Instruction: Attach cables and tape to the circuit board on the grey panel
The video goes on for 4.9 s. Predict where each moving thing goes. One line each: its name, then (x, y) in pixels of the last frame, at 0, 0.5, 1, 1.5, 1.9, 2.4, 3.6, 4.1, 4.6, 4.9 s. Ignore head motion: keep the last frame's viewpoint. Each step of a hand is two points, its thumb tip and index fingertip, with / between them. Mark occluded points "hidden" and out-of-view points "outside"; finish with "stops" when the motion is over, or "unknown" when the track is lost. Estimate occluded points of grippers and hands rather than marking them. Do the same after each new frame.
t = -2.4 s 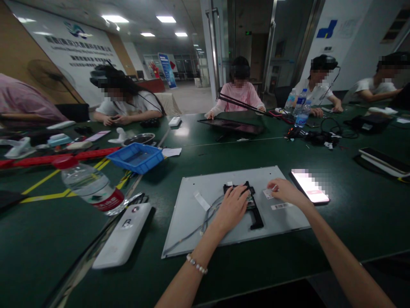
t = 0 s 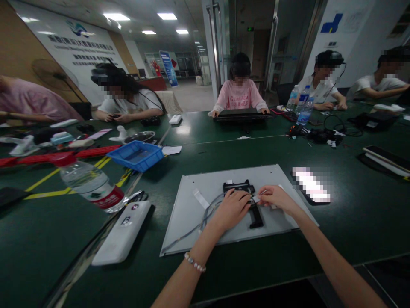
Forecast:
translucent white tape piece: (256, 199) (254, 199) (256, 197) (258, 196) (267, 192) stops
small white tape piece: (229, 181) (229, 181) (229, 181) (229, 181) (229, 181) (229, 181) hidden hidden (238, 172) (245, 179)
left hand: (250, 205)/(254, 198) (250, 205)/(254, 200) (252, 206)/(255, 198) (254, 210)/(257, 202) (255, 210)/(258, 203) (255, 211)/(258, 204) (235, 188)/(238, 183) (230, 182)/(231, 185) (236, 175)/(239, 175) (241, 181)/(242, 183)
right hand: (258, 197)/(258, 196) (257, 199)/(258, 199) (258, 199)/(258, 199) (262, 195)/(258, 192) (272, 188)/(263, 181) (271, 189)/(262, 183) (271, 191)/(269, 191) stops

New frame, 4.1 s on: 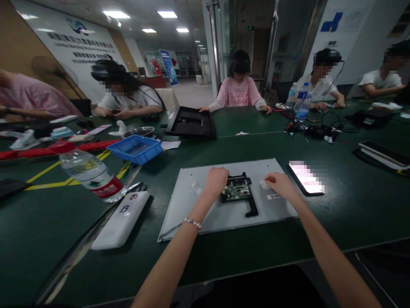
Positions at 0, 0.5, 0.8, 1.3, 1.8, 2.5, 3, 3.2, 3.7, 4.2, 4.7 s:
translucent white tape piece: (263, 183) (263, 184) (264, 184) (264, 184) (257, 186) (253, 190) stops
small white tape piece: hidden (234, 165) (241, 172) stops
left hand: (227, 175)/(227, 178) (232, 168)/(235, 169) (237, 174)/(238, 176) (239, 175)/(237, 179) (244, 183)/(249, 182) (249, 194)/(253, 191) (248, 195)/(253, 192) (248, 196)/(253, 192) (245, 191)/(251, 185) (198, 183)/(196, 176) (197, 184)/(199, 185)
right hand: (267, 182)/(265, 182) (269, 182)/(265, 182) (268, 182)/(265, 182) (268, 182)/(265, 181) (260, 185)/(259, 185) (255, 189)/(254, 189) (254, 191)/(252, 189) (255, 190)/(253, 188) (258, 185)/(255, 184) stops

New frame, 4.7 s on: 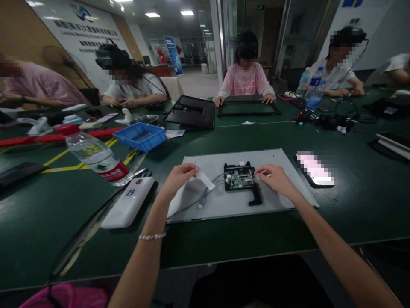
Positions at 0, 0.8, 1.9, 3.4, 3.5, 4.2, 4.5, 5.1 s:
long white tape strip: (205, 179) (204, 185) stops
small white tape piece: (242, 163) (242, 163) (242, 163) (242, 163) (246, 159) (254, 157) (239, 160) (238, 165)
left hand: (199, 170)/(200, 172) (209, 188)/(209, 183) (210, 192)/(211, 182) (210, 192)/(211, 182) (210, 192)/(211, 180) (211, 184)/(213, 168) (208, 175)/(212, 166) (211, 177)/(215, 169)
right hand: (259, 175)/(255, 174) (218, 196)/(214, 195) (258, 182)/(255, 176) (245, 162)/(242, 163) (249, 159)/(245, 159) (255, 158)/(251, 158) (242, 160)/(238, 161) (241, 165)/(239, 166)

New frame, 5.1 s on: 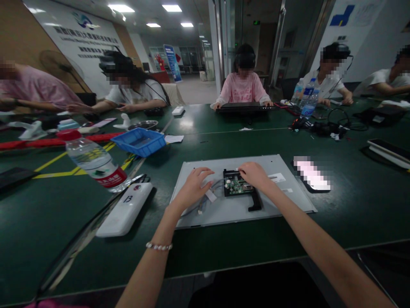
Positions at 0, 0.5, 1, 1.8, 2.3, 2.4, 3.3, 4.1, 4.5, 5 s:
long white tape strip: (211, 195) (211, 195) (211, 195) (211, 195) (211, 195) (211, 195) (211, 195) (211, 195) (210, 192) (203, 188)
translucent white tape piece: hidden hidden hidden (264, 178) (265, 180) (264, 180) (257, 186) stops
left hand: (212, 182)/(216, 174) (211, 182)/(215, 175) (211, 181)/(215, 173) (244, 182)/(250, 177) (250, 186)/(253, 182) (250, 187)/(254, 183) (253, 191)/(256, 187) (210, 175)/(211, 166) (204, 180)/(205, 175) (195, 178)/(201, 176)
right hand: (241, 171)/(239, 171) (240, 173)/(238, 172) (256, 167)/(252, 164) (266, 180)/(263, 175) (268, 182)/(265, 177) (269, 182)/(264, 177) (257, 186)/(256, 185) (259, 178)/(255, 177) (259, 178)/(255, 176) (263, 178)/(258, 175)

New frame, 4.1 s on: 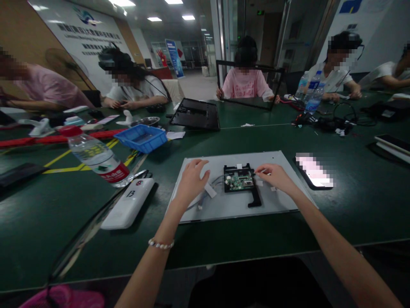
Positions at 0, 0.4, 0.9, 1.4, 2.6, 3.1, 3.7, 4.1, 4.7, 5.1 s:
long white tape strip: (209, 189) (208, 189) (202, 184) hidden (192, 180) (192, 180) (192, 180) (192, 180) (193, 179) (207, 192)
left hand: (209, 171)/(211, 162) (204, 176)/(205, 171) (194, 174)/(200, 173) (216, 167)/(219, 161) (239, 162)/(237, 165) (240, 165)/(239, 167) (227, 161)/(229, 162) (196, 171)/(197, 164) (189, 169)/(190, 169) (204, 180)/(206, 180)
right hand: (259, 175)/(255, 174) (259, 174)/(255, 172) (263, 175)/(258, 171) (261, 183)/(260, 180) (259, 181)/(255, 181) (259, 181)/(254, 180) (259, 181)/(255, 180) (262, 179)/(258, 178) (264, 172)/(259, 171) (252, 176)/(245, 171)

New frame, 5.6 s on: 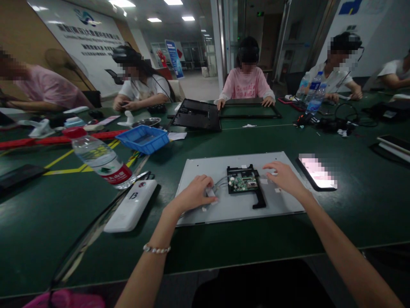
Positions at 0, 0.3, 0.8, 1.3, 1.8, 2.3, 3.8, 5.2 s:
long white tape strip: (210, 192) (210, 191) (211, 193) (207, 187) (199, 184) stops
translucent white tape piece: (263, 181) (263, 180) (263, 181) (273, 176) hidden hidden hidden hidden
small white tape piece: (243, 166) (243, 166) (243, 166) (243, 166) (246, 166) (261, 163) (245, 165) (244, 166)
left hand: (215, 197)/(214, 189) (217, 199)/(212, 189) (212, 183)/(211, 180) (202, 178)/(204, 178) (196, 176)/(198, 168) (196, 171)/(197, 163) (243, 185)/(236, 165) (243, 185)/(236, 164)
right hand: (268, 174)/(262, 169) (268, 178)/(264, 173) (267, 182)/(264, 178) (279, 173)/(277, 172) (247, 168)/(243, 166) (266, 165)/(262, 165) (247, 169)/(243, 167) (279, 178)/(276, 177)

